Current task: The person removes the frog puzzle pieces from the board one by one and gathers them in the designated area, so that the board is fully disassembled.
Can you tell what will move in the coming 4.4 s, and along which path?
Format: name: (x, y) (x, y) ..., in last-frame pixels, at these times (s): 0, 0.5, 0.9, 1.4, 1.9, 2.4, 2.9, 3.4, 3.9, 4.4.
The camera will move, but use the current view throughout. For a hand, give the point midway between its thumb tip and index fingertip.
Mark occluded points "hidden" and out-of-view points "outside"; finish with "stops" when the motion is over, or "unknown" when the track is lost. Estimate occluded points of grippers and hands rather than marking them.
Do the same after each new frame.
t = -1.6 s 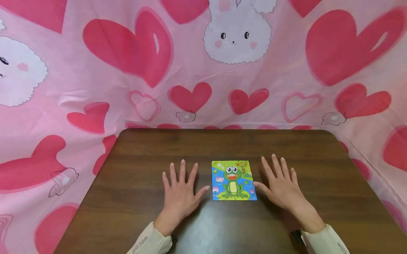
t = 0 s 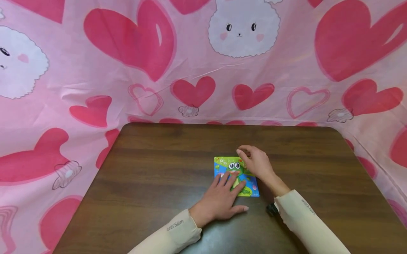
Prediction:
right hand: (239, 150) (232, 150) (224, 151) (220, 151) (218, 150) stops

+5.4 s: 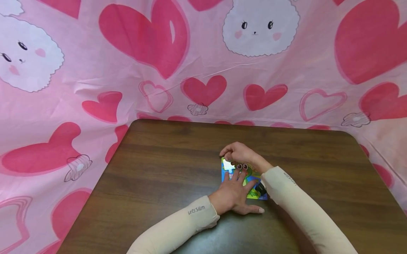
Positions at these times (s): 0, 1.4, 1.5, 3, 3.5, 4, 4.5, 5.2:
green and blue corner puzzle piece: (228, 164) (264, 155) (267, 155) (284, 166) stops
right hand: (223, 158) (259, 148) (262, 148) (286, 158) (287, 155) (276, 150) (261, 149) (249, 152)

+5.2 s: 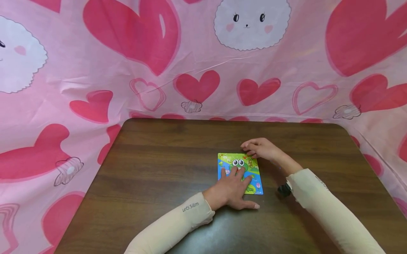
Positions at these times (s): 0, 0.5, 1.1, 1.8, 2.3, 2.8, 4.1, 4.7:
right hand: (244, 147) (240, 148) (237, 149) (236, 150) stops

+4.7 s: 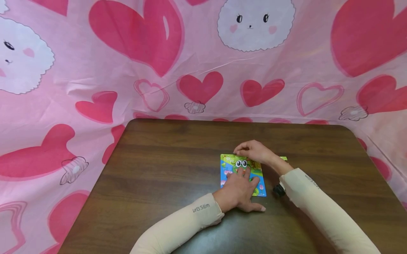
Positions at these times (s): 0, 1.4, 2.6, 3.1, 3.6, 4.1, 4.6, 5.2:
puzzle piece with frog eyes: (241, 162) (241, 162) (260, 150) (279, 149) (297, 155) (307, 162) (307, 163) (305, 164)
right hand: (236, 153) (238, 157) (256, 145) (277, 141) (295, 146) (304, 155) (305, 154) (308, 153)

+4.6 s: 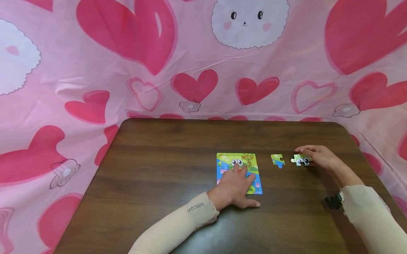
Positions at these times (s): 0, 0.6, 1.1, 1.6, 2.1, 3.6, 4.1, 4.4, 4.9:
right hand: (300, 151) (303, 150) (303, 147) (293, 143) (277, 142) (254, 145) (248, 149) stops

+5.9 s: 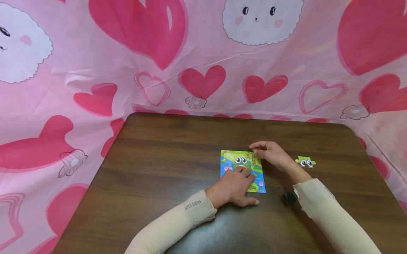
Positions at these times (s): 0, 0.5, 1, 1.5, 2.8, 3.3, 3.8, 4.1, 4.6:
green corner puzzle piece with tree: (253, 158) (251, 160) (253, 155) (269, 152) (314, 159) (321, 161) (328, 164) stops
right hand: (253, 150) (250, 156) (254, 149) (271, 144) (316, 150) unknown

